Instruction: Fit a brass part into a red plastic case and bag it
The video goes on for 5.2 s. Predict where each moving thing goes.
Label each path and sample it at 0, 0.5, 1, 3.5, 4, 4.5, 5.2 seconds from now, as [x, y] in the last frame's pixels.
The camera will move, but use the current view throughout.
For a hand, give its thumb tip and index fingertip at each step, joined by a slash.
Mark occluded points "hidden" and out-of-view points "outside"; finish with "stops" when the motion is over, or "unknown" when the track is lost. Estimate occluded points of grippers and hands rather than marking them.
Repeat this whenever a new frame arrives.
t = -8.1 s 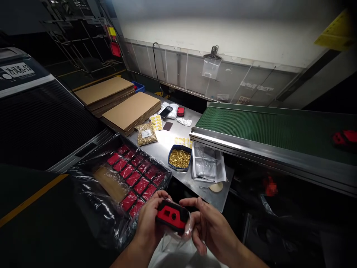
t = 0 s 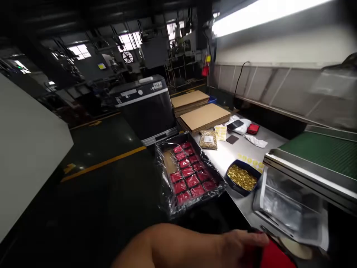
red and black plastic case: [271, 255] [248, 235] [241, 218] [275, 210] [286, 255] [286, 245] [270, 250]
beige half-round pad: [297, 248] [307, 259] [314, 267] hidden [343, 236] outside [279, 238]
left hand: [263, 238]/[272, 247] [236, 203]/[239, 203] [228, 186]/[240, 195] [280, 226]/[251, 177] [284, 222]/[306, 235] outside/[295, 230] [241, 210]/[280, 230]

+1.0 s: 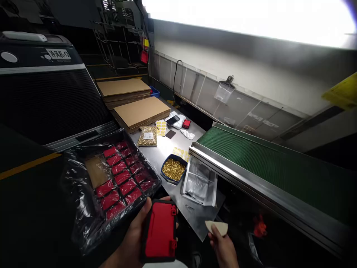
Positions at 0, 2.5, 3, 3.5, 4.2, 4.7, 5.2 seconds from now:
red and black plastic case: [161, 230] [170, 233] outside [180, 262] outside [176, 246] [176, 264]
beige half-round pad: [217, 228] hidden [218, 227] [215, 237] [204, 210] stops
left hand: [150, 199]/[167, 199] [164, 263]/[163, 190] [176, 244]/[200, 232] outside/[194, 231] [150, 233]/[185, 234] outside/[183, 220] outside/[185, 231]

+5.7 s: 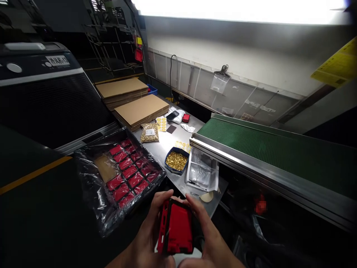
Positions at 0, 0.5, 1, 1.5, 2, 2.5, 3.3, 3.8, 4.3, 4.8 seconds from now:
red and black plastic case: [175, 227] [177, 224] [168, 232] [159, 229] [151, 229] [151, 224] [157, 225] [159, 228] [163, 237] [164, 245]
small metal clippers: [195, 194] [195, 194] [195, 194] [196, 195] [184, 187] [148, 218] [153, 218] [156, 218] [159, 214] [159, 220]
left hand: [170, 265]/[170, 194] [160, 198]/[169, 198] [155, 194]/[174, 190] [147, 198]/[160, 199] [134, 198]/[150, 199] [134, 192]/[155, 195] [141, 189]/[161, 195] [145, 190]/[164, 196] [153, 191]/[169, 201] [156, 195]/[170, 208]
right hand: [181, 263]/[190, 197] [183, 248]/[197, 200] [192, 211]/[173, 236] [196, 198]/[196, 194] [183, 191]/[184, 191] [152, 220]/[148, 232] [158, 222]/[151, 230] [162, 220]/[158, 229] [164, 218]/[158, 218] [164, 225]/[162, 228]

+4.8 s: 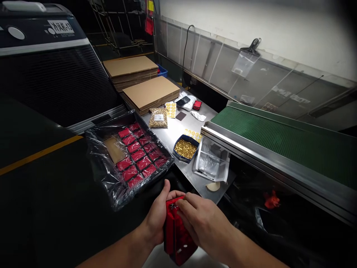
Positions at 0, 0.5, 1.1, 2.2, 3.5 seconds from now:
red and black plastic case: [179, 231] [183, 231] [178, 227] [189, 214] [202, 202]
small metal clippers: [175, 207] [202, 203] [176, 208] [209, 196] hidden
left hand: [170, 181]/[185, 196] [168, 181]/[188, 196] [167, 179]/[186, 192] [176, 182]/[182, 181] [198, 205]/[190, 188]
right hand: [180, 213]/[177, 214] [205, 212]/[199, 199] [182, 217]/[175, 213] [217, 201]/[204, 198] unknown

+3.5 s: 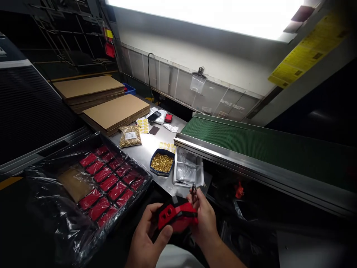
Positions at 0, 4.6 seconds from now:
red and black plastic case: [176, 217] outside
left hand: [170, 221]/[164, 206] outside

